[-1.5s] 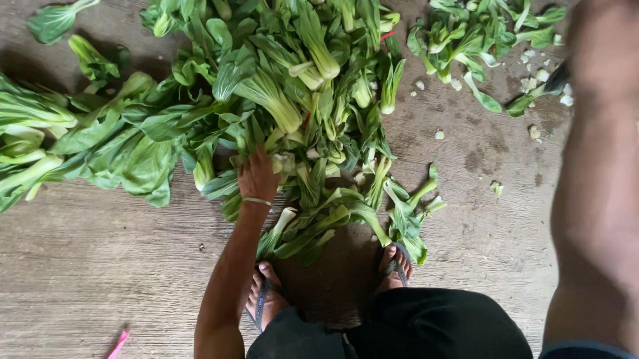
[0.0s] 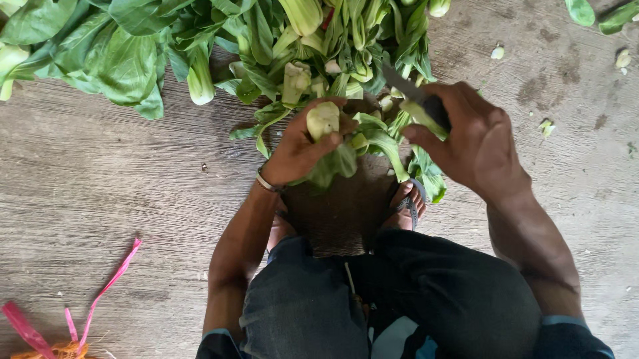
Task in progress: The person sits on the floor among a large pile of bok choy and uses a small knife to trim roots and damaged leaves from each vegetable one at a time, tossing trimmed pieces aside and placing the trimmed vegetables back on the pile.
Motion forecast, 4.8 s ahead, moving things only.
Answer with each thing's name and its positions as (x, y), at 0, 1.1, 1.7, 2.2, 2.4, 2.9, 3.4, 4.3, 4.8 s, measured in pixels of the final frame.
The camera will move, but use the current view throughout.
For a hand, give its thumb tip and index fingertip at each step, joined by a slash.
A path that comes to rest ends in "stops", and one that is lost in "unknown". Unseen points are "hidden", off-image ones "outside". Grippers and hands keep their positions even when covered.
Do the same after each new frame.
small black-handled knife: (411, 93) (389, 108) (379, 180) (419, 53) outside outside (366, 100) (348, 154) (386, 115)
small bok choy: (326, 130) (344, 171) (383, 217) hidden hidden hidden hidden hidden hidden
pale-stemmed bok choy: outside outside outside outside outside outside (350, 129) (338, 142) (335, 150)
left hand: (342, 143)/(342, 106) (353, 191)/(356, 169) (327, 175)/(323, 148) (328, 142)/(319, 127) (322, 140)/(317, 129) (314, 129)/(309, 112) (354, 147)/(342, 104) (349, 158)/(337, 125) (358, 165)/(337, 130)
right hand: (399, 133)/(424, 102) (403, 125)/(421, 121) (381, 189)/(380, 172) unknown

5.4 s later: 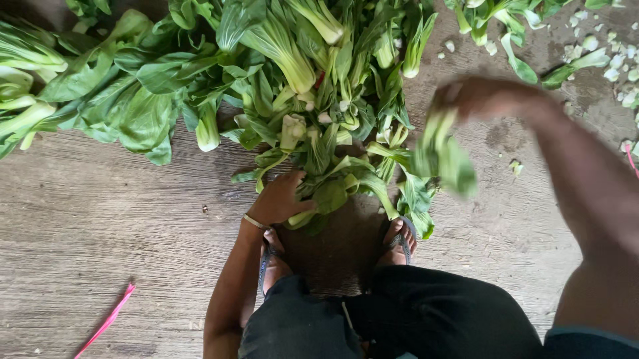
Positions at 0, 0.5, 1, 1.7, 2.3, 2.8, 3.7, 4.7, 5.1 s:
small black-handled knife: (383, 68) (390, 1) (357, 22) (340, 185) (328, 196) (331, 204) (375, 179) (368, 164) (352, 164)
slender bok choy: (318, 19) (318, 19) (335, 1) (307, 178) (309, 179) (313, 184) (317, 189) (339, 185) (334, 173)
left hand: (318, 205)/(307, 171) (332, 207)/(325, 181) (326, 184)/(312, 150) (332, 187)/(323, 159) (333, 187)/(318, 151) (337, 194)/(320, 160) (344, 212)/(319, 170) (339, 188)/(353, 170) (340, 195)/(340, 162)
right hand: (439, 109)/(437, 107) (373, 11)/(390, 4) (335, 34)/(357, 11) (356, 190)/(363, 171) (343, 210)/(357, 185) (346, 215)/(361, 187) (361, 204)/(362, 163) (352, 186)/(373, 186) (347, 196)/(362, 174)

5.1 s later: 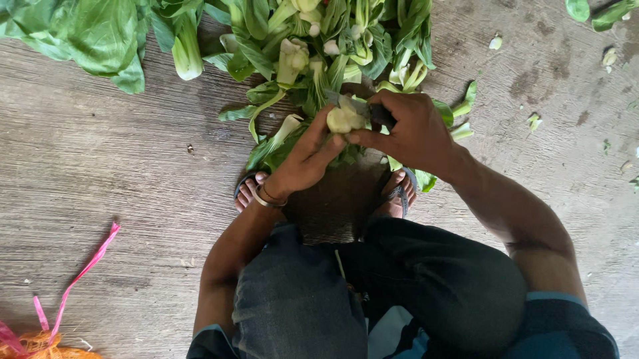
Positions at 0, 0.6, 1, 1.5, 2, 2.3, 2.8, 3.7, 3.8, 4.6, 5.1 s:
small black-handled knife: (361, 108) (366, 120) (339, 161) (336, 181) (365, 150) (413, 53) outside outside outside outside (440, 124)
slender bok choy: (344, 122) (328, 131) (326, 145) (332, 166) (343, 171) (389, 183) hidden hidden hidden hidden hidden
large broad bok choy: (307, 4) (307, 4) (307, 4) (307, 4) (307, 4) (307, 4) (307, 4) outside outside outside outside
left hand: (344, 143)/(347, 104) (347, 149)/(342, 113) (346, 167)/(343, 140) (352, 189)/(348, 169) (352, 196)/(361, 171) (344, 213)/(354, 170) (344, 198)/(347, 174) (329, 119)/(314, 80) (338, 95)/(317, 49) (435, 43)/outside (435, 105)/(417, 29)
right hand: (352, 145)/(371, 121) (369, 141)/(375, 123) (353, 172)/(365, 144) (351, 184)/(362, 152) (365, 175)/(354, 136) (387, 155)/(386, 132) outside outside outside (530, 4)/outside (459, 141)/(491, 111)

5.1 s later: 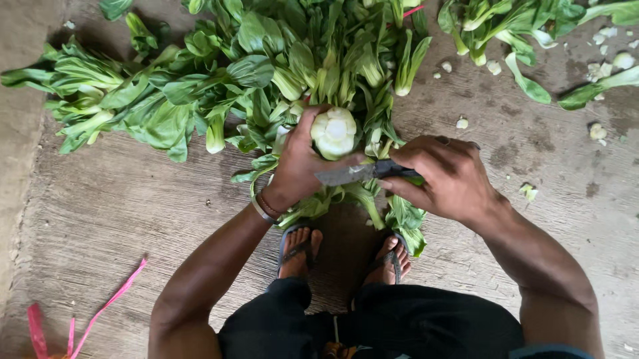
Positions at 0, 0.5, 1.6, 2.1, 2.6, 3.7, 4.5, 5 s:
small black-handled knife: (364, 172) (352, 171) (422, 168) (519, 117) (623, 61) (376, 128) (364, 143) (361, 151)
large broad bok choy: (333, 133) (333, 114) (378, 106) (380, 238) hidden hidden hidden hidden
plump green bok choy: hidden hidden hidden hidden hidden (331, 91) (357, 125) (356, 135)
left hand: (362, 158)/(335, 108) (361, 162)/(336, 127) (377, 158)/(367, 132) (286, 125)/(289, 136) (296, 114)/(291, 110) (339, 105)/(336, 67) (364, 142)/(350, 109) (360, 150)/(349, 121)
right hand: (385, 185)/(402, 160) (372, 180)/(386, 160) (388, 181)/(407, 151) (385, 248)/(385, 238) (619, 13)/(636, 6) (391, 136)/(403, 122) (376, 158)/(394, 142) (375, 161)/(388, 149)

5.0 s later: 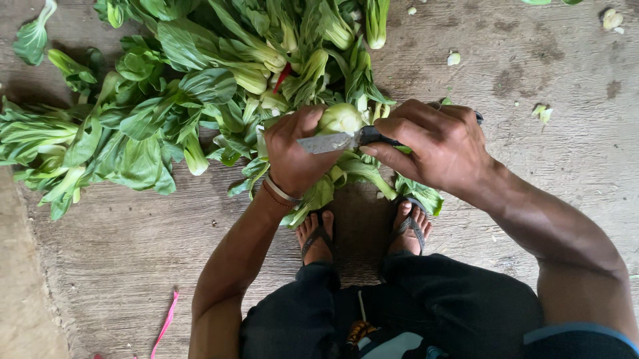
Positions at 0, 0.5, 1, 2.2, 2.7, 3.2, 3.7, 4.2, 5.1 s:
small black-handled knife: (349, 140) (388, 90) (379, 111) outside (427, 48) (354, 120) (339, 132) (356, 95) (346, 142)
plump green bok choy: (339, 122) (331, 131) (369, 150) hidden hidden hidden hidden hidden hidden
large thick-based bok choy: (248, 78) (248, 78) (248, 78) (234, 71) (231, 75) (295, 95) (310, 108) (339, 120) (327, 116)
left hand: (349, 135)/(327, 110) (345, 139)/(320, 118) (372, 172)/(369, 124) (260, 71)/(257, 45) (250, 75)/(238, 55) (327, 110)/(286, 55) (343, 110)/(291, 84) (363, 135)/(320, 79) (353, 128)/(315, 92)
right hand: (368, 147)/(378, 129) (407, 99)/(426, 87) (377, 143)/(376, 125) outside (413, 70)/(410, 46) (371, 134)/(382, 110) (358, 153)/(373, 124) (364, 116)/(375, 97) (367, 152)/(374, 131)

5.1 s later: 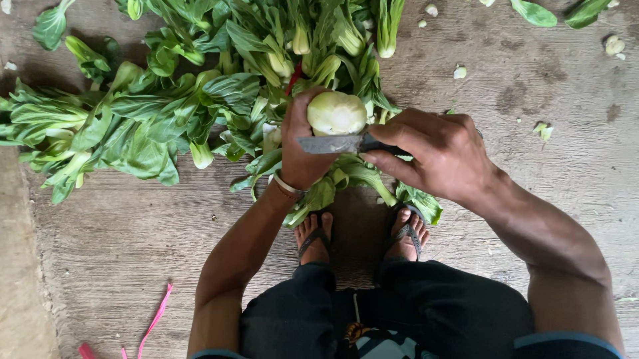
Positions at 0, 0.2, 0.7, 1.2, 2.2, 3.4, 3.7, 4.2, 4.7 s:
small black-handled knife: (351, 144) (349, 146) (369, 141) (364, 164) (427, 113) (413, 93) (388, 122) (366, 144) (415, 93)
large thick-based bok choy: (336, 115) (340, 119) (343, 139) (345, 134) (356, 147) (364, 134) (340, 114) (353, 123) (360, 131)
left hand: (359, 131)/(325, 93) (361, 137)/(331, 98) (372, 151)/(343, 120) (369, 148)/(336, 110) (380, 160)/(352, 120) (362, 161)/(362, 111) (362, 139)/(335, 93) (364, 149)/(349, 102) (371, 156)/(358, 108)
right hand: (371, 154)/(380, 134) (369, 156)/(378, 134) (390, 136)/(398, 120) (391, 172)/(398, 154) (399, 155)/(409, 115) (384, 148)/(398, 91) (395, 138)/(411, 108) (382, 156)/(402, 135) (421, 107)/(431, 96)

